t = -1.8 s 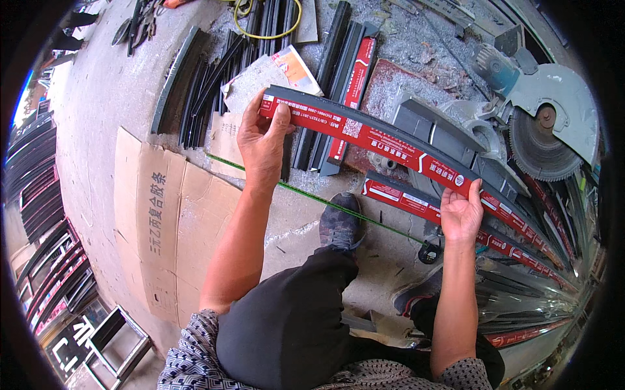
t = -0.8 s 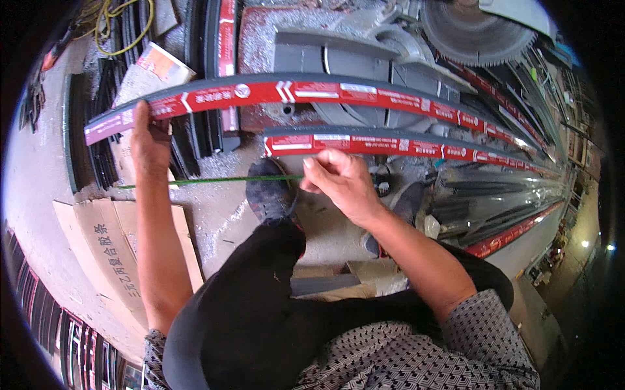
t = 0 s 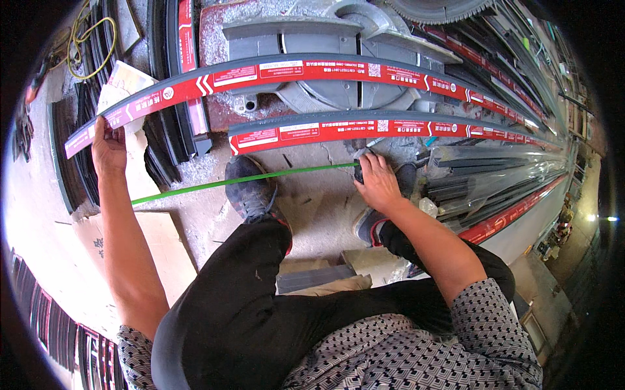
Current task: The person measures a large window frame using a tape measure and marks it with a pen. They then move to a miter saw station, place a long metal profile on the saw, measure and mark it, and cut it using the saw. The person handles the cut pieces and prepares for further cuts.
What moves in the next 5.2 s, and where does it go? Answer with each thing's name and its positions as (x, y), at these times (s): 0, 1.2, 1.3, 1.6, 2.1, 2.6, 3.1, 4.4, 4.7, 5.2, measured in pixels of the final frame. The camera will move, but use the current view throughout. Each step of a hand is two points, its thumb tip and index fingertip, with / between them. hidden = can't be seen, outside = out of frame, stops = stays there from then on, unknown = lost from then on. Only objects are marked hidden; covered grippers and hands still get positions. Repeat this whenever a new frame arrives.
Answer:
long gray metal profile with red film: (332, 68) (251, 70) (252, 71) (246, 70) (241, 74) (306, 65) (325, 64) stops
black tape measure with green blade: (361, 170) (380, 112) (383, 104) (373, 82) (368, 79) (363, 78) (361, 74) (348, 69) stops
left hand: (99, 119)/(104, 117) (108, 106)/(95, 111) (116, 101)/(105, 105) (130, 86)/(120, 99) (148, 87)/(132, 99) (178, 118)/(165, 83) (174, 115)/(169, 85) stops
right hand: (357, 182)/(362, 156) (378, 118)/(365, 87) (378, 111)/(365, 81) (369, 90)/(356, 63) (365, 86)/(353, 61) (358, 88)/(351, 64) (348, 84)/(351, 64) (341, 72)/(355, 65) stops

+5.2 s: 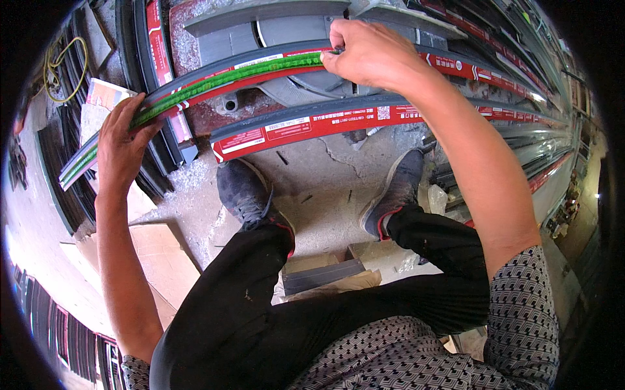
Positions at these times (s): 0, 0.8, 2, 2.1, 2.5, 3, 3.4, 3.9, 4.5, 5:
long gray metal profile with red film: (311, 47) (287, 50) stops
black tape measure with green blade: (335, 52) (323, 57) (329, 54) (331, 54) (323, 61) stops
white marker pen: (374, 131) (374, 131) (374, 131) (374, 131) (374, 131) (374, 131) (368, 138) (393, 158) (391, 96) (390, 68)
translucent marker cap: hidden (361, 144) (361, 144) (361, 144) (361, 144) (361, 144) (356, 146) (383, 164) (347, 107) (331, 102)
left hand: (150, 124)/(143, 94) (218, 110)/(223, 65) (322, 104)/(308, 54) (322, 106)/(308, 55) (323, 104)/(308, 53) (314, 102)/(302, 54) (318, 102)/(306, 54) unknown
right hand: (328, 57)/(345, 45) (324, 55)/(341, 43) (324, 56)/(343, 43) (324, 56)/(344, 43) (361, 37)/(379, 38) (367, 135)/(369, 141) (363, 128)/(365, 133) (390, 145)/(388, 153) (364, 98)/(360, 95) (360, 85)/(364, 77)

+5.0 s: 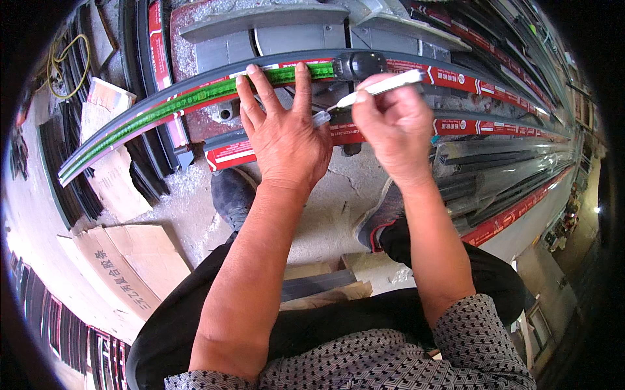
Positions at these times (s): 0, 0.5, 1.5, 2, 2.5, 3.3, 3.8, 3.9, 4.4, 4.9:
white marker pen: (379, 89) (328, 39) (311, 48) (312, 49) (314, 49) (318, 47) stops
right hand: (355, 99)/(360, 90) (314, 47)/(317, 38) (310, 61)/(304, 54) (311, 62)/(305, 54) (310, 61)/(305, 55) (313, 61)/(306, 55) (313, 57)/(307, 54) stops

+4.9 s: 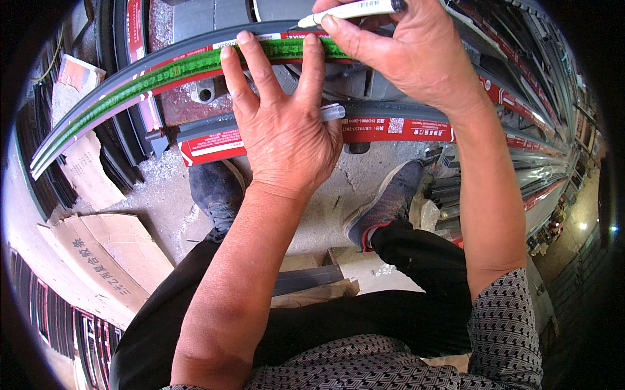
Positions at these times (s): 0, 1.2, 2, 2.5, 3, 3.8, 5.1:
long gray metal profile with red film: (289, 29) (289, 29) (289, 29) (289, 29) (289, 29) (318, 44) (349, 44)
black tape measure with green blade: (335, 50) (335, 50) (335, 50) (380, 51) (377, 49) (378, 66) (359, 161)
white marker pen: (350, 12) (366, 91) (385, 155) (385, 155) (385, 155) (385, 155) hidden
translucent marker cap: (333, 113) (328, 111) (370, 171) (370, 171) (370, 171) (370, 171) hidden
right hand: (331, 26)/(323, 18) (339, 101)/(341, 107) (399, 153)/(394, 160) (357, 58)/(382, 26) (353, 60)/(369, 39) (361, 78)/(370, 42) (395, 141)/(401, 134)

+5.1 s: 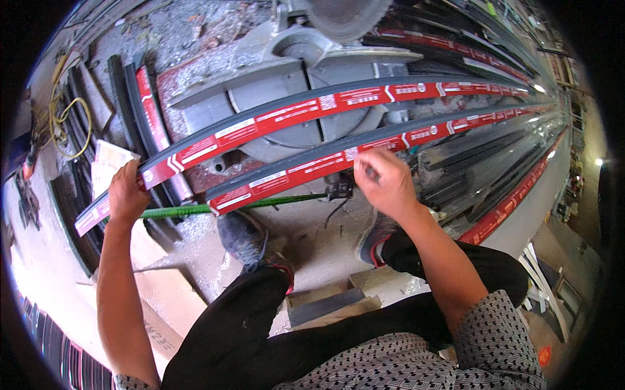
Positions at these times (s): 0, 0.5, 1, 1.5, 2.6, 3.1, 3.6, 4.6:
long gray metal profile with red film: (308, 105) (327, 95) (319, 92) (320, 85) (321, 86) (322, 86) (323, 84) (317, 87)
miter saw with silver guard and teal handle: (344, 15) (344, 15) (344, 15) (344, 15) (344, 15) (344, 15) (344, 15) (414, 45)
left hand: (137, 183)/(137, 164) (146, 162)/(145, 149) (157, 151)/(156, 136) (163, 138)/(159, 126) (167, 139)/(171, 115) (175, 138)/(172, 122) (176, 136)/(172, 127) (179, 130)/(177, 114)
right hand: (358, 166)/(361, 159) (425, 86)/(426, 92) (440, 77)/(439, 80) (442, 74)/(442, 75) (443, 74)/(443, 74) (444, 74)/(444, 74) (447, 75)/(447, 80) unknown

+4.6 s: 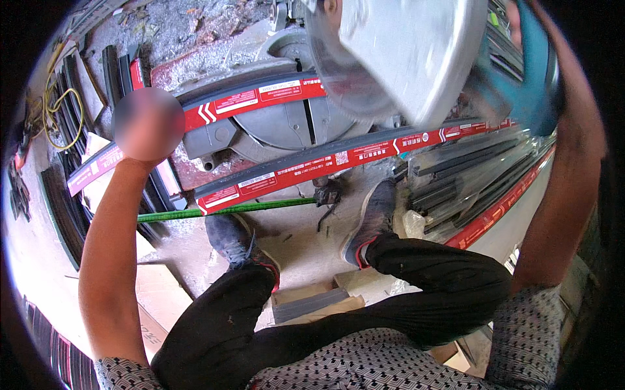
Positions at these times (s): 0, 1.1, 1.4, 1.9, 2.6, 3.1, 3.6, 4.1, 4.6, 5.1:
long gray metal profile with red film: (308, 88) (290, 88) stops
miter saw with silver guard and teal handle: (410, 54) (383, 92) (387, 93) (391, 93) (394, 95) (397, 96) (392, 97) (396, 88) (384, 91) (383, 91)

